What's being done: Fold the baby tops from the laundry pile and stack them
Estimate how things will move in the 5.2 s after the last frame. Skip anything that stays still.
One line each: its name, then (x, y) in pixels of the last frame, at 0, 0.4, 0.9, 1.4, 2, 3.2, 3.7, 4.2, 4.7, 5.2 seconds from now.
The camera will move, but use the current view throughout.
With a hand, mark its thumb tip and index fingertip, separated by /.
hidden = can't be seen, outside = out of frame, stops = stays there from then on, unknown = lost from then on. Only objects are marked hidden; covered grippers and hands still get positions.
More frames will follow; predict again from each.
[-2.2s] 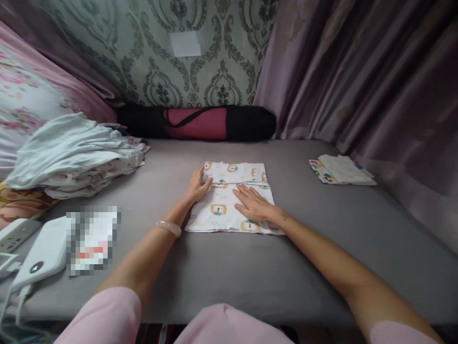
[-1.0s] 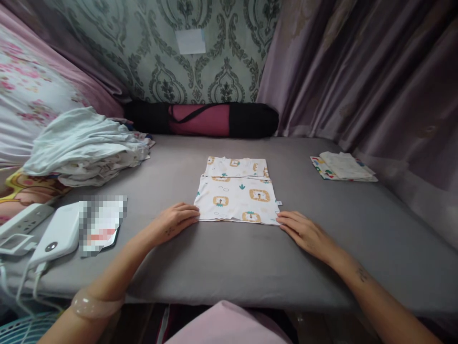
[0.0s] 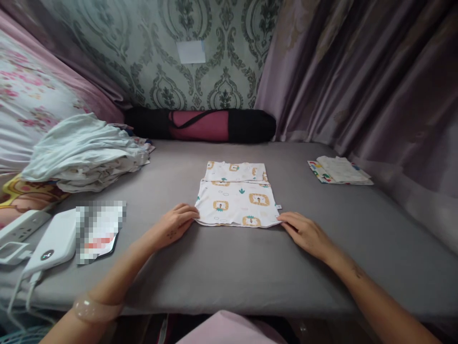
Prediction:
white baby top with lion print: (237, 194) (237, 183) (237, 177) stops
left hand: (193, 219)/(201, 218) (194, 187)/(197, 185) (201, 166)/(201, 165) (205, 162)/(207, 162) (207, 161)/(208, 161) (231, 173)/(229, 165) (228, 173)/(219, 165) (217, 174)/(211, 166) (206, 177)/(205, 169) (210, 179)/(209, 171)
right hand: (285, 223)/(275, 220) (288, 194)/(282, 192) (277, 168)/(276, 169) (270, 162)/(268, 163) (267, 164)/(266, 164) (234, 173)/(235, 166) (242, 176)/(239, 168) (250, 172)/(255, 165) (251, 170)/(254, 163) (240, 168)/(243, 162)

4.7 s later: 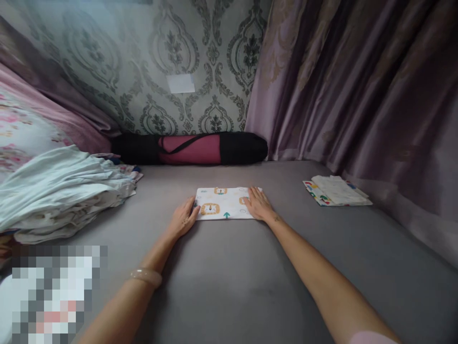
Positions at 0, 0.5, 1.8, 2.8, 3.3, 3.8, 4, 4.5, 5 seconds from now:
left hand: (198, 207)/(196, 197) (202, 211)/(200, 200) (198, 211)/(201, 200) (194, 205)/(196, 196) (201, 210)/(203, 202) (201, 210)/(203, 203) (210, 204)/(208, 203) (223, 201)/(217, 191) (213, 199)/(205, 192)
right hand: (245, 196)/(249, 187) (234, 195)/(237, 187) (204, 198)/(207, 188) (196, 199)/(198, 191) (223, 199)/(229, 190) (250, 198)/(250, 191) (253, 194)/(254, 188) (233, 203)/(232, 194) (254, 196)/(258, 189)

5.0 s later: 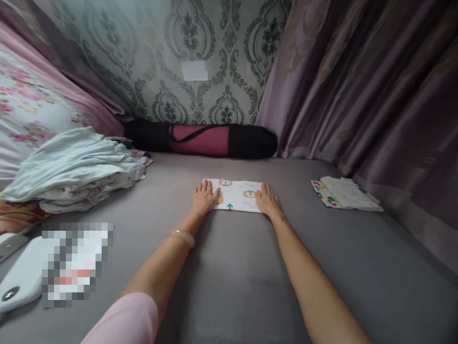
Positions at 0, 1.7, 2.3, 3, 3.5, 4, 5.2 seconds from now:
white baby top with lion print: (235, 196) (235, 194) (226, 192) (217, 191) stops
left hand: (218, 190)/(211, 182) (234, 191)/(235, 184) (235, 193)/(236, 183) (200, 192)/(202, 190) (197, 188)/(202, 197) (201, 193)/(202, 196) (195, 194)/(197, 186)

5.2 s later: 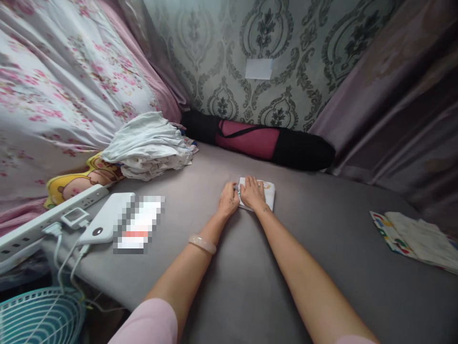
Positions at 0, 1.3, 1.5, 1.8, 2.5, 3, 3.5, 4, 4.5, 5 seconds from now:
white baby top with lion print: (256, 195) (255, 196) (256, 195) (256, 196) (255, 196) (253, 196) (257, 192) (262, 187) (261, 200) (267, 209)
left hand: (234, 192)/(237, 185) (238, 191)/(238, 189) (240, 193)/(240, 191) (239, 194)/(244, 191) (246, 195)/(243, 191) (245, 189)/(237, 190) unknown
right hand: (241, 186)/(246, 178) (247, 185)/(243, 179) (244, 186)/(245, 178) (251, 183)/(251, 177) (256, 201)/(260, 190) (278, 229)/(266, 222) (315, 213)/(294, 217) stops

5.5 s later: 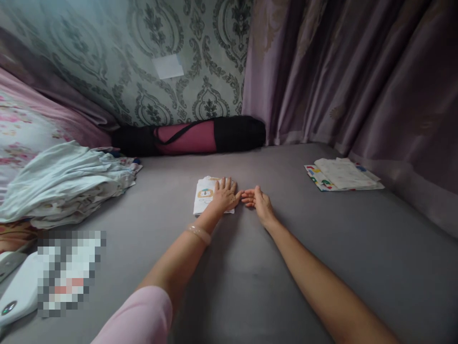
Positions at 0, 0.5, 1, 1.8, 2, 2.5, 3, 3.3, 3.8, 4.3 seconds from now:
left hand: (242, 193)/(236, 184) (218, 180)/(217, 174) (216, 188)/(209, 181) (197, 189)/(199, 184) (196, 191)/(198, 185) (202, 193)/(203, 187) (204, 193)/(201, 194) (207, 194)/(201, 190) (214, 190)/(213, 181) (218, 187)/(219, 179)
right hand: (257, 183)/(244, 193) (256, 184)/(245, 194) (253, 185)/(243, 195) (240, 191)/(237, 196) (229, 185)/(227, 186) (207, 193)/(206, 184) (227, 193)/(233, 192) (228, 194)/(231, 193) (230, 195)/(229, 193) (236, 195)/(236, 187)

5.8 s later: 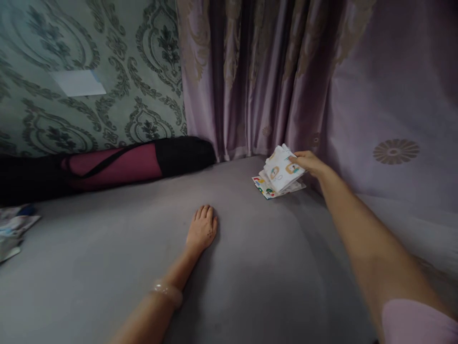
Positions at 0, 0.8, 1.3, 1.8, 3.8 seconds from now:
white baby top with lion print: (283, 169) (280, 178) (279, 178) (276, 181) hidden
left hand: (215, 217)/(212, 209) (215, 218)/(213, 209) (215, 218)/(214, 208) (215, 217)/(213, 209) (163, 240)/(169, 233)
right hand: (287, 159)/(285, 160) (289, 171)/(289, 167) (271, 166)/(272, 167) (263, 168)/(272, 168) (211, 229)/(215, 216)

